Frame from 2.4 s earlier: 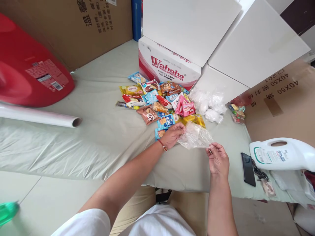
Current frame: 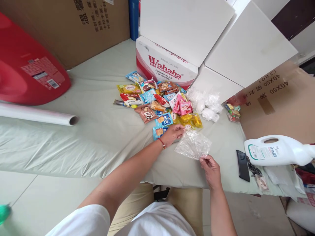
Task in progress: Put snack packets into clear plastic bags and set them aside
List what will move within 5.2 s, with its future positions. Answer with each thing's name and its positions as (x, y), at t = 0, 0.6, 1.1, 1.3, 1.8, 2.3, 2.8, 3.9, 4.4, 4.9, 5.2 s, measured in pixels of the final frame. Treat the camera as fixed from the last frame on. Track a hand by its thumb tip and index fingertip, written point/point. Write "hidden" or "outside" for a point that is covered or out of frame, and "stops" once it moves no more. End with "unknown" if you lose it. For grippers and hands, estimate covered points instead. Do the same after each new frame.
clear plastic sheet: (193, 144) (187, 144) (188, 143) (185, 145) (181, 153) (182, 160) (176, 158) (163, 155) (162, 160) (152, 164) (159, 164)
left hand: (189, 130)/(184, 132) (189, 132)/(186, 136) (180, 127)/(176, 129) (174, 135)/(170, 137) (169, 147)/(164, 147) (176, 145)/(170, 148) (153, 148)/(148, 151) (162, 172)/(152, 163) (163, 161)/(155, 159) (132, 159)/(125, 154) (147, 158)/(155, 156)
right hand: (200, 159)/(201, 157) (191, 135)/(188, 133) (206, 162)/(204, 160) (206, 169)/(201, 167) (191, 153)/(190, 152) (192, 164)/(190, 163) (199, 169)/(195, 167) (168, 161)/(166, 163) (167, 160)/(165, 162) (173, 158)/(171, 160) (166, 161)/(164, 163)

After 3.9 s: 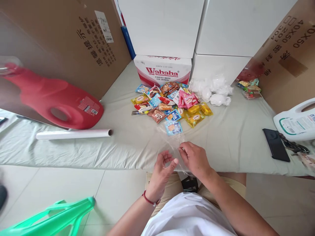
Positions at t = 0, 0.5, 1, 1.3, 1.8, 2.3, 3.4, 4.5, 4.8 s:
clear plastic sheet: (175, 144) (175, 149) (168, 153) (174, 153) (183, 155) (178, 155) (185, 151) stops
left hand: (176, 157)/(168, 152) (174, 148)/(170, 149) (151, 152)/(146, 148) (163, 149)/(169, 147) (170, 143)/(168, 134) (171, 137)/(166, 131) (159, 133)/(159, 133) (162, 130)/(163, 128) (171, 128)/(165, 128)
right hand: (181, 149)/(180, 151) (179, 148)/(179, 151) (184, 146)/(185, 149) (178, 149)/(178, 151) (200, 158)/(200, 157) (174, 138)/(174, 139) (207, 129)/(207, 132) (162, 190)/(155, 177) (159, 190)/(154, 174)

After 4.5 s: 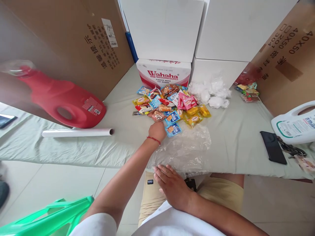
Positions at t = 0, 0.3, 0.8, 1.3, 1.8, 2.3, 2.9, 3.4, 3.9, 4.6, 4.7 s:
pink snack packets: (187, 101) (187, 101) (187, 101) (187, 101) (186, 101) (190, 98) (184, 100) (214, 105) (221, 132) (223, 132) (224, 127)
left hand: (161, 130)/(162, 128) (170, 128)/(165, 128) (167, 131)/(164, 124) stops
right hand: (159, 188)/(153, 176) (157, 188)/(153, 173) (155, 214)/(151, 205) (197, 155)/(199, 144) (195, 108)/(191, 101) (193, 98)/(195, 97) (182, 101)/(186, 102) (211, 106)/(214, 105) (221, 136)/(225, 125) (221, 137)/(226, 126) (219, 134)/(224, 123)

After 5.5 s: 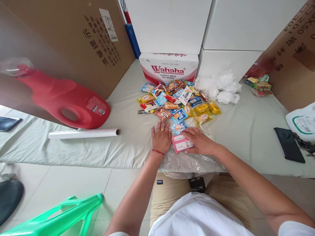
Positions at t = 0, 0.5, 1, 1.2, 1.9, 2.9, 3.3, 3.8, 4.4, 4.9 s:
left hand: (170, 130)/(170, 122) (169, 130)/(168, 122) (167, 128)/(166, 122) (168, 130)/(164, 123) (171, 146)/(183, 143) (172, 152)/(182, 146) (169, 140)/(160, 122) (153, 152)/(161, 156) (175, 151)/(185, 146) (182, 150)/(190, 146)
right hand: (186, 151)/(180, 134) (185, 148)/(180, 133) (184, 126)/(181, 118) (182, 124)/(179, 119) (181, 126)/(180, 122) (185, 147)/(179, 146) (185, 149)/(176, 146) (186, 149)/(178, 149) (185, 149)/(177, 150) (201, 138)/(197, 125)

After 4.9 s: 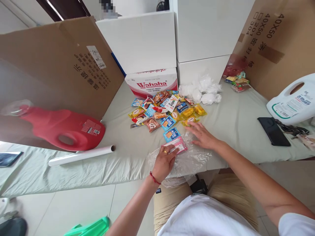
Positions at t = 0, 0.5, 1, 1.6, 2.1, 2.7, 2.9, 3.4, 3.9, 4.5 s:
clear plastic sheet: (181, 158) (182, 159) (182, 159) (176, 155) (170, 156) (167, 151) (167, 150) (175, 146) stops
left hand: (174, 155)/(180, 149) (173, 155)/(180, 149) (174, 157)/(182, 150) (174, 154)/(180, 154) (177, 172)/(162, 154) (131, 162)/(133, 161) (167, 156)/(174, 149) (170, 151)/(179, 142) (172, 150)/(181, 142) (174, 150)/(182, 143)
right hand: (191, 140)/(184, 129) (199, 131)/(196, 124) (199, 161)/(194, 154) (173, 143)/(172, 146) (169, 145)/(169, 144) (169, 142)/(171, 144) (169, 142)/(170, 144) (183, 137)/(182, 127) (189, 140)/(193, 138) (182, 138)/(186, 140)

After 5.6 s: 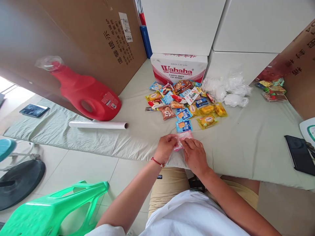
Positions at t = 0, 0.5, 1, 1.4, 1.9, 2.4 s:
clear plastic sheet: (182, 140) (183, 139) (180, 138) (184, 138) (178, 137) (194, 154)
pink snack packets: (183, 140) (183, 139) (180, 138) (184, 138) (178, 137) (194, 154)
left hand: (178, 138)/(180, 140) (185, 153)/(186, 139) (189, 153)/(187, 139) (191, 151)/(187, 137) (183, 144)/(184, 135) (192, 148)/(196, 146)
right hand: (185, 148)/(180, 141) (191, 156)/(193, 136) (186, 145)/(178, 137) (196, 139)/(185, 135) (198, 143)/(190, 135) (195, 158)/(188, 141)

